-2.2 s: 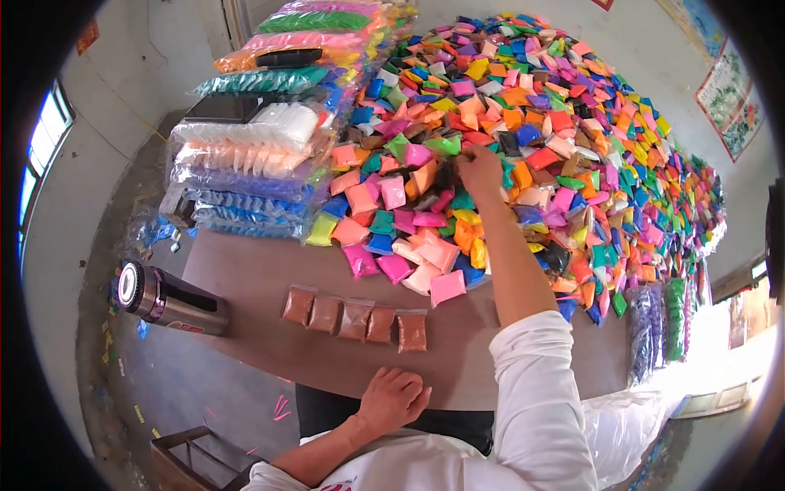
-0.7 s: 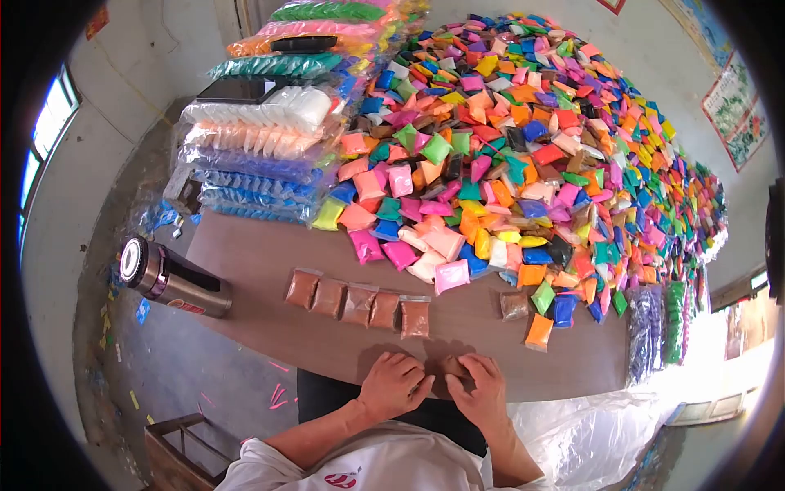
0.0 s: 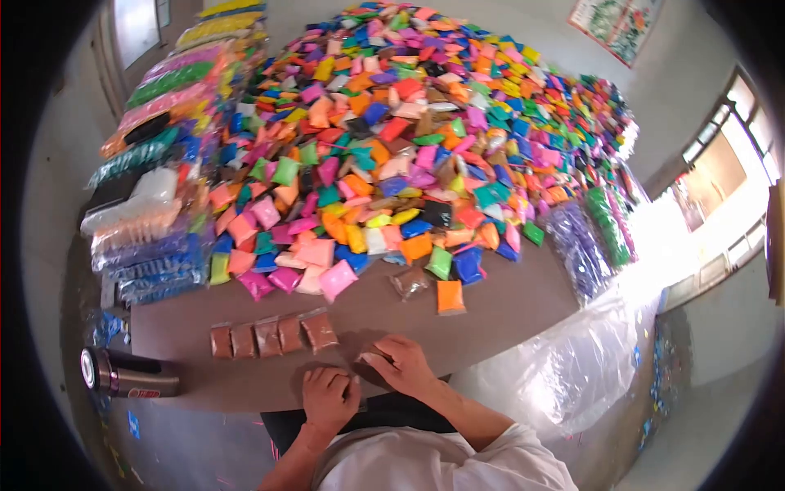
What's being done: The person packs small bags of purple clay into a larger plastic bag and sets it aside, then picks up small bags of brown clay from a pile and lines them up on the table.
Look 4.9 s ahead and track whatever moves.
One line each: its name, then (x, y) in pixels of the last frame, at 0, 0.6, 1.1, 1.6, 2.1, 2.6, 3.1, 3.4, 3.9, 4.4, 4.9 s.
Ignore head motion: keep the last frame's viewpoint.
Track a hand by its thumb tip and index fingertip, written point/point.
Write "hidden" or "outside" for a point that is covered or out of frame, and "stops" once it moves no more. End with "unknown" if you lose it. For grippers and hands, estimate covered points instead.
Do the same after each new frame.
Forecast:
small dark brown clay bag: (370, 363) (416, 315) (405, 281) (409, 280) (441, 226) (408, 231) stops
right hand: (370, 355)/(375, 350) (424, 324)/(432, 302) (405, 264)/(410, 250) (422, 266)/(419, 250) (444, 231)/(448, 220) (444, 218)/(450, 204) (471, 220)/(478, 207) (467, 189)/(488, 168) (455, 146)/(477, 142) (390, 149)/(407, 145) (389, 309)/(382, 303)

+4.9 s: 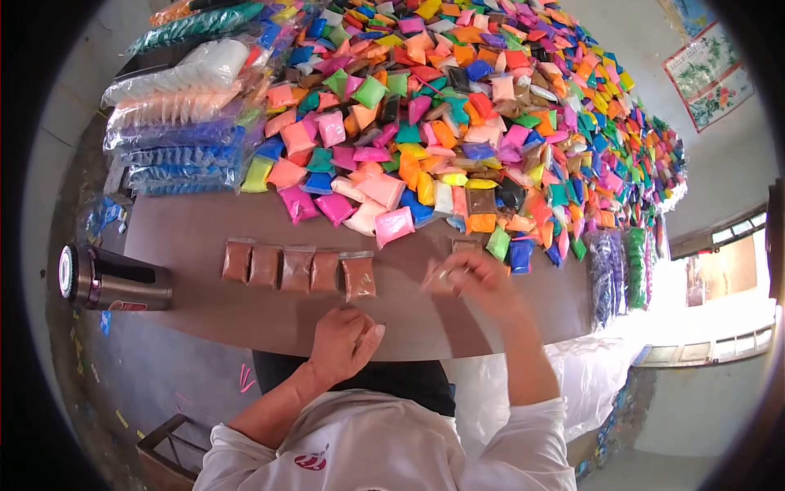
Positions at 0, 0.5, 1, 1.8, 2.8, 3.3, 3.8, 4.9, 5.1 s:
small reddish-brown clay bag: (439, 280) (375, 324) (399, 323) (400, 283) (392, 278) stops
small reddish-brown clay bag: hidden hidden hidden hidden hidden hidden (557, 127) (378, 328) (381, 332)
left hand: (382, 330)/(369, 337) (382, 340)/(378, 334) (389, 343)/(375, 338) (386, 333)/(373, 338) (384, 329)/(376, 335) (383, 324)/(373, 332) (384, 325)/(373, 334) (387, 353)/(380, 339) (395, 352)/(381, 344)
right hand: (449, 278)/(442, 268) (399, 332)/(379, 316) (392, 337)/(387, 327) (395, 286)/(405, 260) (540, 158)/(542, 151) (557, 100)/(556, 92) (569, 135)/(564, 128) (389, 346)/(378, 329) (392, 345)/(390, 334)

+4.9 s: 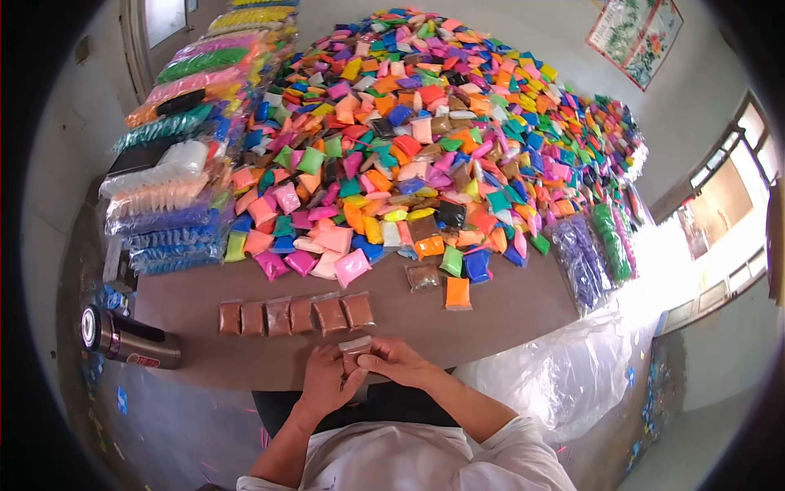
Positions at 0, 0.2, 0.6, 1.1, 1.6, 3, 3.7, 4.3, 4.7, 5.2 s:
small reddish-brown clay bag: (356, 355) (360, 358) (408, 313) (393, 306) stops
left hand: (363, 373)/(357, 362) (370, 370)/(358, 366) (365, 363)/(356, 367) (354, 368)/(346, 370) (225, 365)/(224, 377) (207, 346)/(206, 357) stops
right hand: (359, 362)/(350, 352) (365, 364)/(364, 356) (409, 314)/(418, 298) (399, 294)/(412, 277) (382, 183)/(390, 180) (392, 144)/(393, 137) (276, 155)/(279, 139) (327, 173)/(341, 158) (310, 167)/(313, 160) (314, 166)/(327, 153)

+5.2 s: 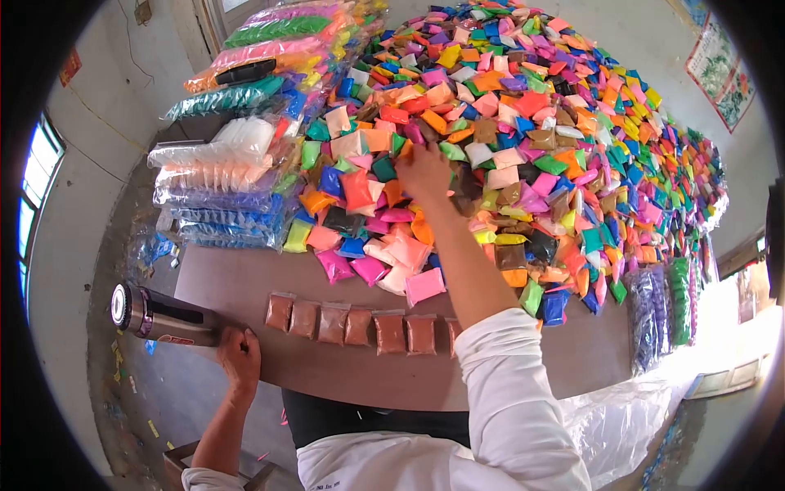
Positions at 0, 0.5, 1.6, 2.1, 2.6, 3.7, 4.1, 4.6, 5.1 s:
small reddish-brown clay bag: hidden hidden (486, 260) (527, 340) (500, 310) (487, 343) stops
small brown clay bag with crinkled wrapper: (497, 308) (497, 308) (497, 308) (497, 308) (497, 308) (497, 308) (495, 298) (500, 320) (537, 279)
small orange clay bag: (525, 331) (525, 331) (525, 331) (525, 331) (550, 331) (543, 345) stops
left hand: (247, 331)/(243, 346) (247, 332)/(244, 345) (273, 346)/(270, 356) (371, 375)/(363, 387) stops
right hand: (400, 162)/(416, 149) (391, 173)/(393, 162) (498, 264)/(487, 255) (530, 342)/(524, 346) (504, 312)/(499, 313) (493, 343)/(499, 342) (495, 308)/(499, 292) (514, 316)/(503, 308) (536, 280)/(533, 283)

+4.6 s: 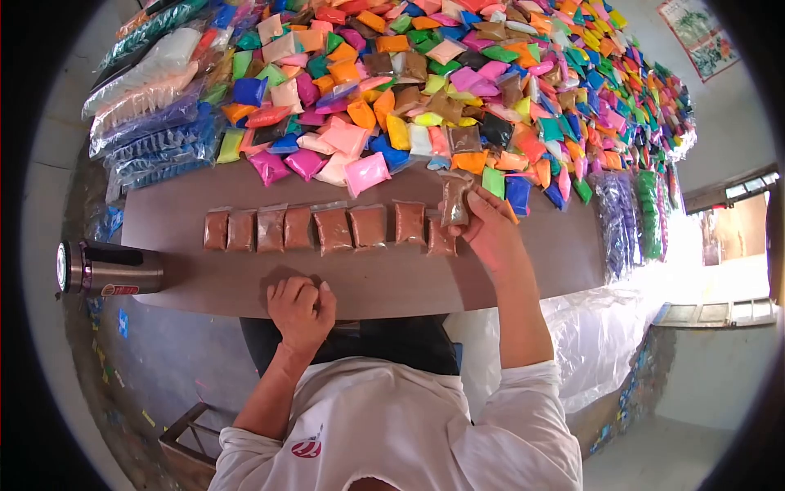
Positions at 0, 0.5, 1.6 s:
small brown clay bag with crinkled wrapper: (455, 200) (493, 159) (368, 59)
right hand: (470, 195)/(457, 188) (492, 161)/(489, 165) (370, 93)/(375, 72)

